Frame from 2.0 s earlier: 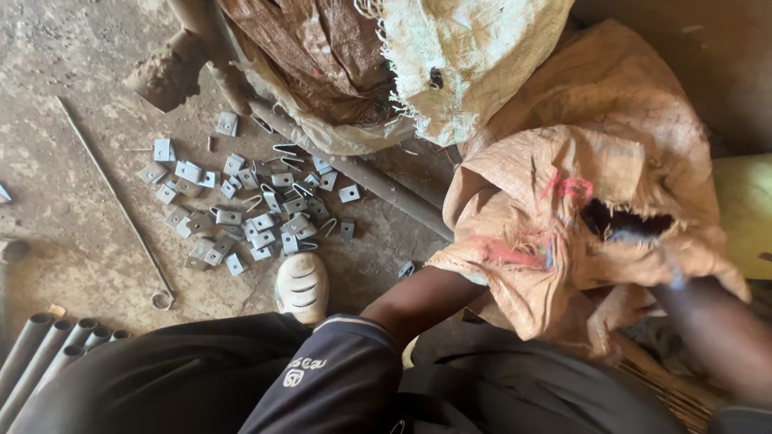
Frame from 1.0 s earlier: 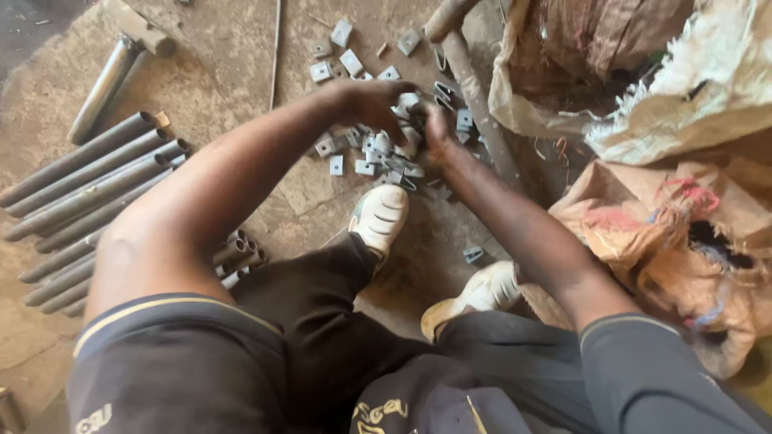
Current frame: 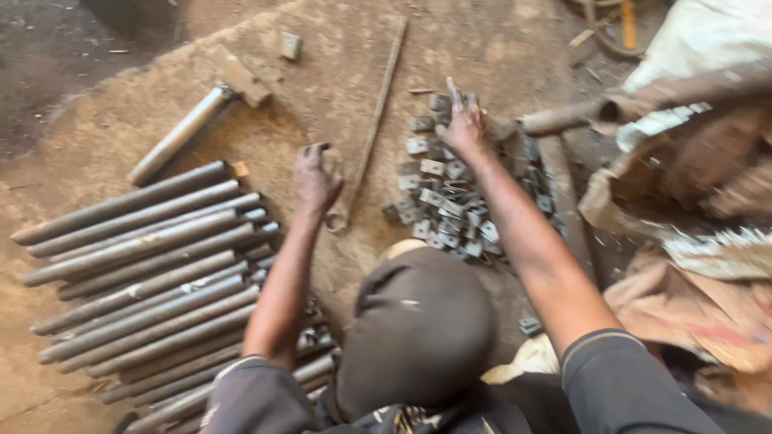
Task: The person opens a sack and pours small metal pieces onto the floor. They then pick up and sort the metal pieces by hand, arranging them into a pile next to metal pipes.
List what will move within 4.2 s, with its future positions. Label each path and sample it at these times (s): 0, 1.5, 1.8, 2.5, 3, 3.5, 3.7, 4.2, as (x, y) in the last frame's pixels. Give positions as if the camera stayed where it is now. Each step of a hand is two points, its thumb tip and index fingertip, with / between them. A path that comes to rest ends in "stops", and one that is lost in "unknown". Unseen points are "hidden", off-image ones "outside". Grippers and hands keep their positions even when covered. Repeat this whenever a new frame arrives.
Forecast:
handful of metal brackets: hidden (316, 97) (282, 46) hidden hidden hidden hidden hidden
handful of metal brackets: hidden hidden hidden (436, 149) (478, 144) (435, 152) (404, 151) (405, 143)
left hand: (339, 162)/(328, 146) (286, 79)/(302, 67) (250, 30)/(289, 31) (393, 147)/(390, 141) (407, 148)/(415, 142) (380, 124)/(418, 125) (382, 118)/(415, 111) (382, 126)/(409, 114)
right hand: (443, 128)/(451, 85) (398, 124)/(396, 105) (447, 145)/(454, 128) (431, 158)/(439, 136) (509, 132)/(493, 132) (466, 146)/(441, 131) (434, 160)/(410, 138) (448, 145)/(429, 127)

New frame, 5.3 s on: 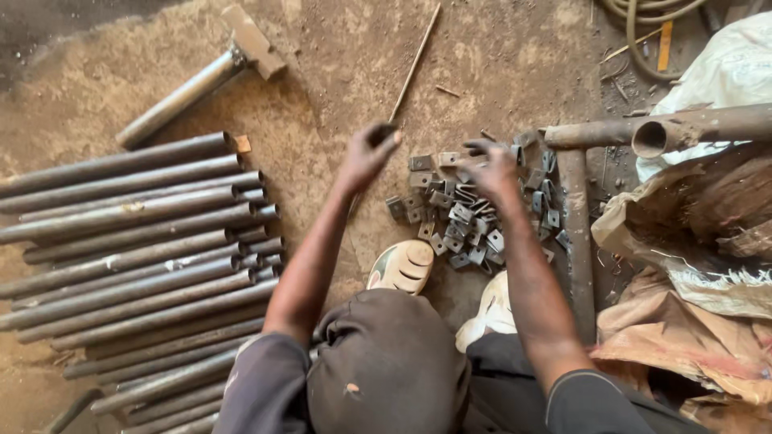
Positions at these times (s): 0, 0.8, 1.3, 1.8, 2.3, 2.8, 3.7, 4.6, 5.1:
handful of metal brackets: hidden (395, 137) (338, 75) hidden hidden hidden hidden hidden hidden
handful of metal brackets: hidden hidden hidden (432, 172) (448, 162) (442, 174) (284, 15) hidden hidden
handful of metal brackets: hidden hidden hidden hidden hidden hidden hidden (441, 187) (406, 161)
left hand: (399, 137)/(397, 126) (403, 151)/(411, 116) (304, 52)/(326, 45) (400, 152)/(398, 130) (403, 213)/(425, 190) (381, 191)/(398, 180) outside (428, 209)/(425, 195) (380, 167)/(399, 145)
right hand: (465, 162)/(469, 142) (463, 153)/(452, 145) (454, 143)/(449, 131) (442, 196)/(431, 162) (447, 172)/(442, 162) (437, 167)/(439, 159) (466, 156)/(463, 149) (437, 190)/(435, 168) (422, 159)/(426, 142)

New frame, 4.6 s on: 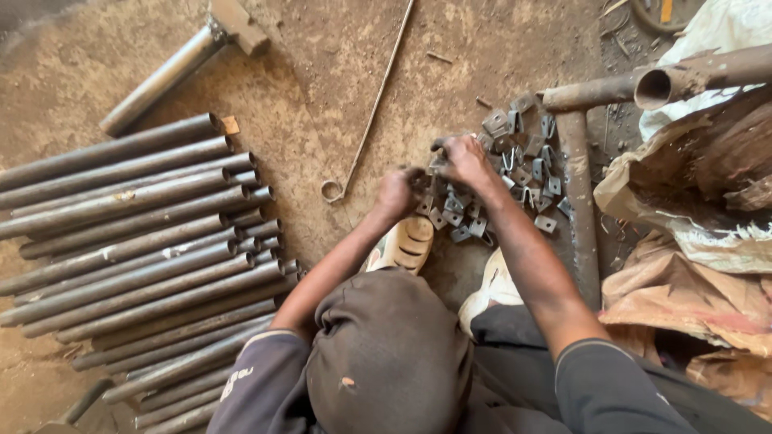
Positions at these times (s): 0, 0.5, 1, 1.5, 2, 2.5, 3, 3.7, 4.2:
handful of metal brackets: (438, 162) (401, 135) outside hidden hidden hidden hidden hidden hidden
handful of metal brackets: hidden hidden hidden hidden (480, 137) (525, 130) (519, 139) (437, 122) outside
left hand: (426, 184)/(422, 171) (374, 143)/(392, 119) outside (347, 87)/(350, 88) (468, 149)/(477, 121) (483, 153)/(498, 108) (469, 124)/(471, 124) (397, 92)/(432, 92) outside
right hand: (434, 165)/(431, 142) (416, 132)/(419, 114) (428, 132)/(430, 119) (479, 140)/(498, 104) (489, 150)/(487, 115) (522, 129)/(523, 114) (529, 118)/(518, 119) (433, 118)/(454, 105) (462, 109)/(464, 111)

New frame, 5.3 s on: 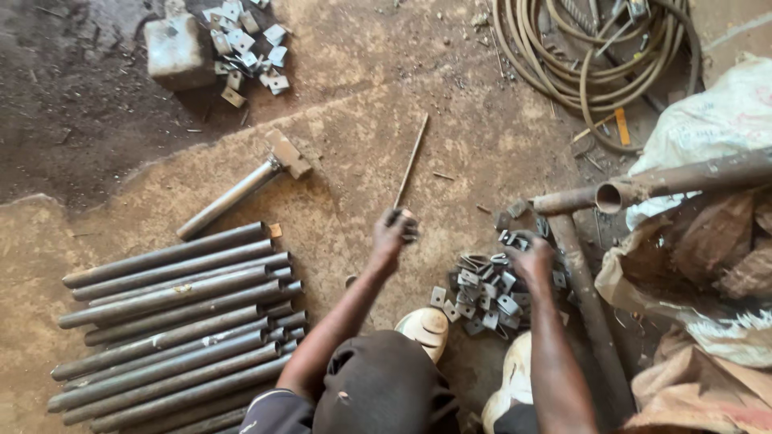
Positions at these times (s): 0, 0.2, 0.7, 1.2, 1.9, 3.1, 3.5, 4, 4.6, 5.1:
handful of metal brackets: (515, 240) (491, 230) (387, 210) (422, 233) hidden hidden hidden hidden hidden hidden
handful of metal brackets: hidden hidden hidden hidden hidden (474, 226) (468, 241) (459, 238) (431, 240) hidden
left hand: (411, 210)/(413, 207) (436, 210)/(455, 214) (369, 190)/(402, 172) (407, 206)/(436, 199) (343, 148)/(359, 150) (477, 210)/(488, 215) (466, 221)/(478, 227) (455, 209)/(473, 222) (423, 212)/(439, 213) (357, 147)/(366, 152)
right hand: (497, 242)/(510, 227) (475, 244)/(480, 223) (492, 226)/(500, 216) (466, 219)/(483, 206) (527, 246)/(537, 243) (506, 248)/(513, 245) (502, 250)/(506, 247) (525, 273)/(532, 262) (479, 234)/(489, 218) (504, 254)/(513, 244)

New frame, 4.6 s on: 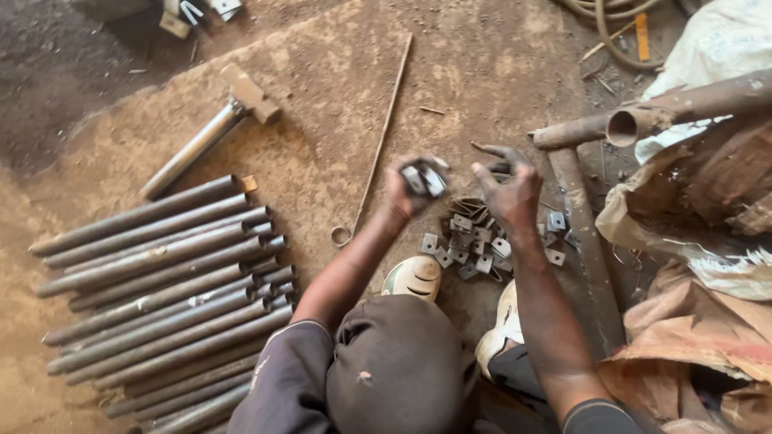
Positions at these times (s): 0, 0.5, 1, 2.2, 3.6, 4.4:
handful of metal brackets: hidden hidden (491, 192) (420, 178) hidden hidden
handful of metal brackets: hidden hidden hidden hidden (476, 211) (504, 191)
left hand: (412, 150)/(430, 151) (332, 78)/(344, 83) (462, 212)/(480, 191) (411, 156)/(421, 161) (442, 215)/(448, 183) (436, 208)/(437, 198)
right hand: (474, 172)/(485, 154) (500, 191)/(511, 180) (485, 202)/(500, 179) (484, 222)/(480, 205) (482, 221)/(474, 196) (529, 179)/(505, 172)

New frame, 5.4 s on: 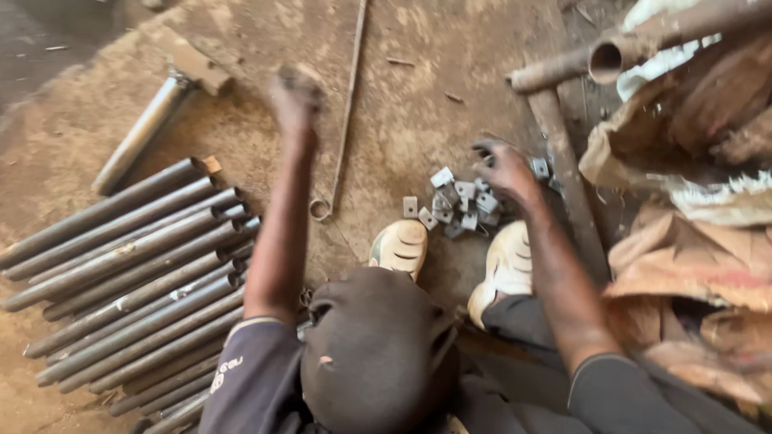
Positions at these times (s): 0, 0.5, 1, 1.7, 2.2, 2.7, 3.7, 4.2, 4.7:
handful of metal brackets: hidden hidden (409, 190) (379, 148) (402, 139) (325, 97) hidden hidden hidden
handful of metal brackets: hidden hidden hidden hidden hidden hidden hidden (490, 170) (510, 153)
left hand: (308, 80)/(295, 59) (435, 231)/(426, 186) (416, 190)/(419, 185) (350, 131)/(380, 120) (357, 125)/(395, 113) (297, 87)/(311, 56) (438, 197)/(432, 157) (457, 204)/(473, 166) (450, 191)/(470, 171)
right hand: (473, 168)/(471, 147) (454, 213)/(433, 183) (472, 164)/(460, 158) (450, 132)/(449, 133) (427, 150)/(404, 136) (488, 135)/(479, 122) (502, 197)/(471, 165) (497, 179)/(487, 163) (533, 151)/(506, 142)

